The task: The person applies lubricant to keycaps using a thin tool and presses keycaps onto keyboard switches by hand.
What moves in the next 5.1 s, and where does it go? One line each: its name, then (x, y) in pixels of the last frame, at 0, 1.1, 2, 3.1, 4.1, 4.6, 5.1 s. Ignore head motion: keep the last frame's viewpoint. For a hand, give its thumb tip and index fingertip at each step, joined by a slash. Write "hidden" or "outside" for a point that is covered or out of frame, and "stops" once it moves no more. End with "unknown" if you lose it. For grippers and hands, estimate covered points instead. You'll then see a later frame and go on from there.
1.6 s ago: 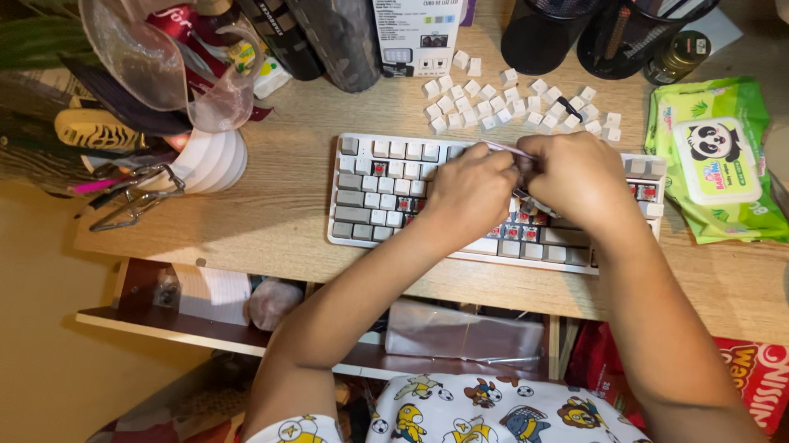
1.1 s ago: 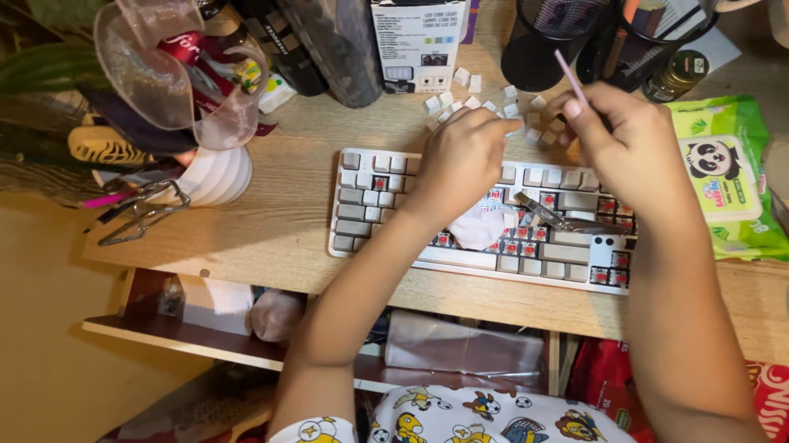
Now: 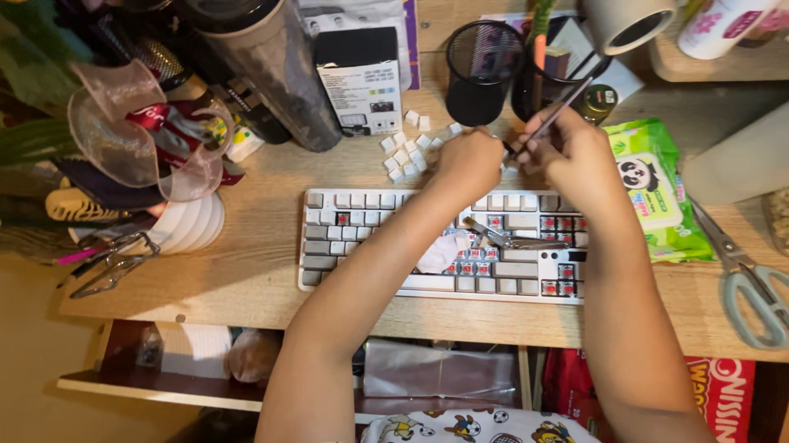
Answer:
thin pink-handled brush: (558, 111) (538, 86) (502, 113) (448, 166) (418, 185) (414, 191) (438, 166)
white keycap: hidden (437, 128) (422, 141) (433, 215) hidden hidden hidden
left hand: (488, 167)/(487, 160) (426, 129)/(442, 133) (411, 143)/(426, 146) (432, 223)/(427, 207) (416, 227)/(415, 218) (412, 225)/(415, 224) (421, 192)/(420, 179)
right hand: (532, 143)/(530, 133) (477, 115)/(495, 109) (450, 129)/(464, 127) (449, 201)/(462, 190) (435, 214)/(443, 203) (437, 214)/(421, 196) (447, 187)/(437, 166)

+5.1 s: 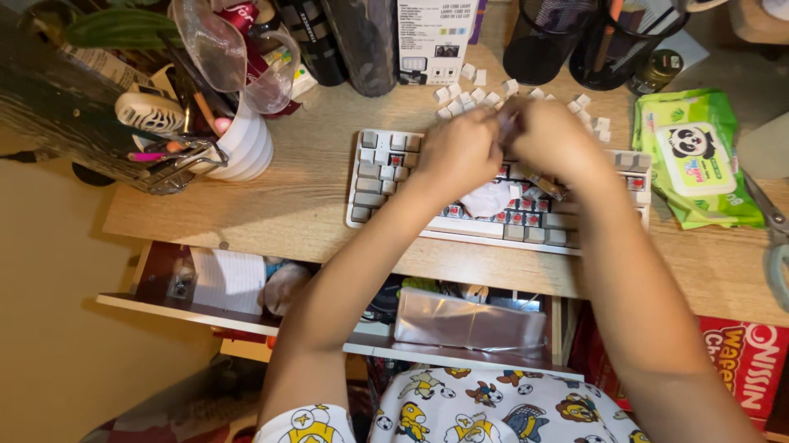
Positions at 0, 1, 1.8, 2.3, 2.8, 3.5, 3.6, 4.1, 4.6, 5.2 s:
thin pink-handled brush: (509, 121) (573, 53) (562, 34) (628, 27) (605, 60) (552, 87) (531, 99) (515, 138) (510, 143) (504, 147)
white keycap: hidden hidden hidden (536, 90) (509, 101) (511, 157) (508, 162) (504, 171) hidden hidden
left hand: (493, 143)/(493, 130) (506, 86)/(509, 81) (512, 81)/(516, 77) (521, 80)/(534, 77) (495, 94)/(509, 87) (513, 158)/(507, 150) (510, 169)/(504, 157) (505, 186)/(499, 165) (495, 179)/(496, 174) (504, 199)/(502, 182)
right hand: (516, 143)/(507, 122) (565, 75)/(556, 67) (558, 71)/(550, 61) (586, 43)/(602, 36) (558, 66)/(575, 63) (541, 96)/(540, 94) (533, 119)/(526, 115) (519, 172)/(518, 157) (516, 170)/(516, 157) (527, 166)/(519, 149)

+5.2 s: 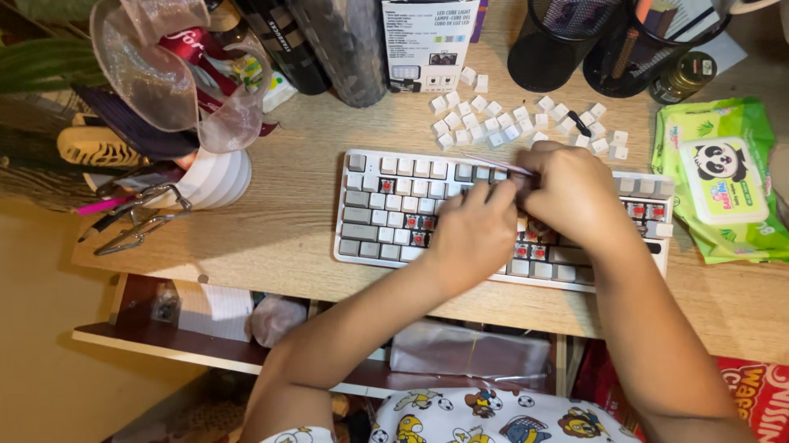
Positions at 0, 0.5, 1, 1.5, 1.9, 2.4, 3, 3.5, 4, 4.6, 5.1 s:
thin pink-handled brush: (505, 167) (566, 158) (551, 169) (542, 169) (495, 189) (497, 199) (564, 47) (431, 92) (463, 112) (549, 128) (561, 165)
crumpled white wipe: (492, 233) (492, 233) (492, 233) (491, 235) (491, 237) (487, 205) (531, 96) (433, 115) (434, 108) (408, 136) (408, 136)
left hand: (505, 228)/(503, 208) (548, 215)/(555, 175) (548, 213)/(548, 185) (540, 216)/(536, 193) (489, 265)/(475, 231) (477, 228)/(470, 220) (524, 131)/(531, 102) (413, 119)/(417, 112) (448, 130)/(435, 132) (525, 172)/(523, 169) (529, 206)/(535, 191)
right hand: (530, 190)/(522, 170) (566, 175)/(562, 165) (558, 181)/(556, 170) (547, 182)/(548, 166) (509, 216)/(513, 196) (503, 215)/(499, 197) (549, 89)/(558, 72) (442, 126)/(433, 103) (468, 137)/(461, 123) (551, 158)/(550, 150) (566, 204)/(567, 191)

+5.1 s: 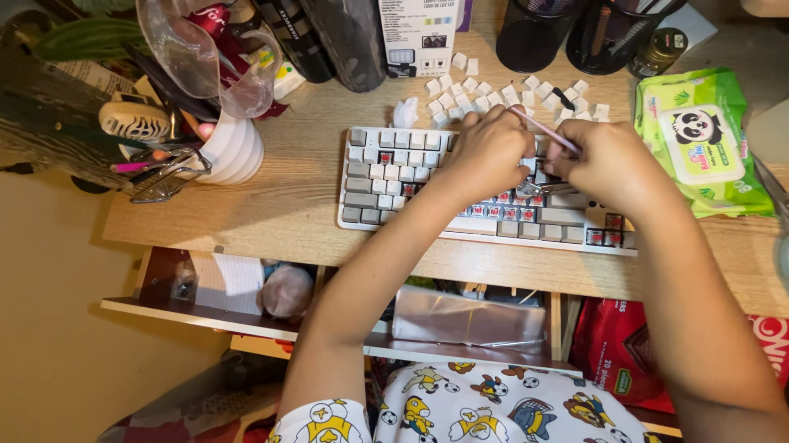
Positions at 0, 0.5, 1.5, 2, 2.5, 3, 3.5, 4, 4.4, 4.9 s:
thin pink-handled brush: (549, 133) (554, 128) (549, 130) (546, 131) (538, 122) (540, 124) (559, 157) (553, 157) (557, 156) (562, 154)
metal nail clipper: (546, 188) (538, 228) (504, 343) stops
left hand: (521, 174)/(526, 160) (506, 173)/(523, 157) (523, 184)/(520, 159) (529, 169)/(537, 140) (529, 158)/(532, 157) (521, 158)/(533, 143) (515, 158)/(527, 149) (523, 167)/(537, 156) (529, 165)/(538, 154) (528, 161)/(535, 151)
right hand: (555, 169)/(556, 158) (548, 156)/(554, 156) (568, 144)/(570, 139) (553, 139)/(551, 133) (553, 130)/(553, 128) (552, 130)/(551, 133) (574, 156)/(565, 147) (584, 161)/(571, 157) (580, 158)/(568, 145) (579, 152)/(569, 145)

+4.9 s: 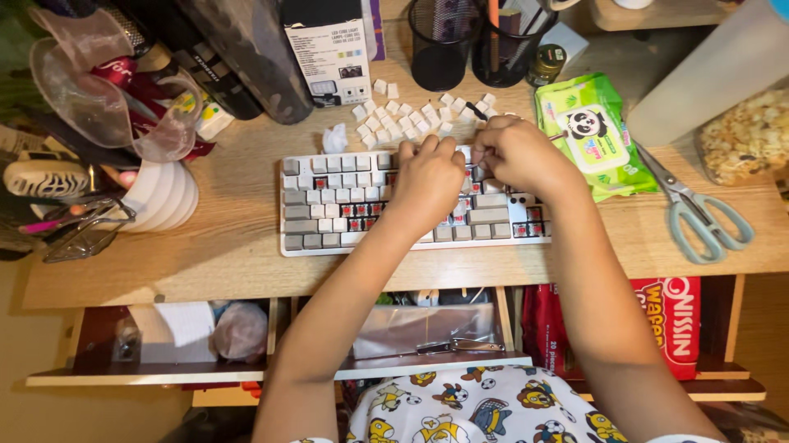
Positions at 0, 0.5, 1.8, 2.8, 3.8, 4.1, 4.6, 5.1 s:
thin pink-handled brush: (477, 167) (481, 165) (524, 159) hidden hidden hidden hidden (407, 90)
white keycap: hidden hidden hidden hidden (520, 149) (525, 152) (514, 141) (423, 124)
left hand: (449, 176)/(453, 166) (447, 177)/(453, 166) (454, 176)/(453, 171) (478, 155)/(485, 147) (496, 173)/(503, 155) (504, 165)/(511, 151) (514, 146)/(512, 132) (425, 122)/(426, 109)
right hand: (491, 163)/(482, 157) (486, 170)/(478, 157) (471, 194)/(478, 172) (515, 159)/(507, 148) (543, 172)/(540, 151) (545, 175)/(541, 156) (534, 135)/(530, 126) (437, 121)/(424, 101)

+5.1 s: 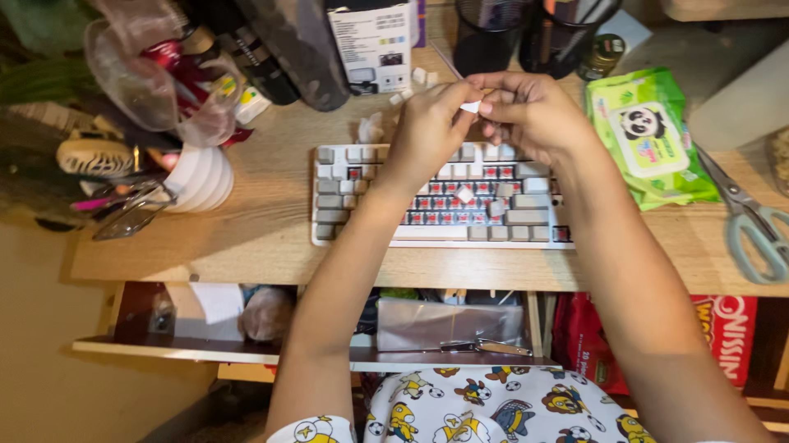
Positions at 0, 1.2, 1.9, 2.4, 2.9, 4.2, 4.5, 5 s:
thin pink-handled brush: (456, 71) (465, 32) (491, 36) (509, 123) (497, 132) (491, 140) (492, 140) (517, 101)
white keycap: hidden hidden (464, 89) (490, 169) hidden hidden hidden (498, 140)
left hand: (474, 104)/(477, 90) (442, 74)/(436, 77) (459, 96)/(466, 79) (488, 179)/(491, 163) (487, 177)/(490, 164) (491, 178)/(484, 179) (492, 179)/(485, 177) (497, 138)/(496, 134)
right hand: (485, 104)/(473, 83) (456, 82)/(468, 67) (484, 83)/(500, 75) (503, 166)/(509, 144) (507, 167)/(516, 156) (508, 172)/(506, 161) (514, 167)/(502, 160) (515, 134)/(506, 121)

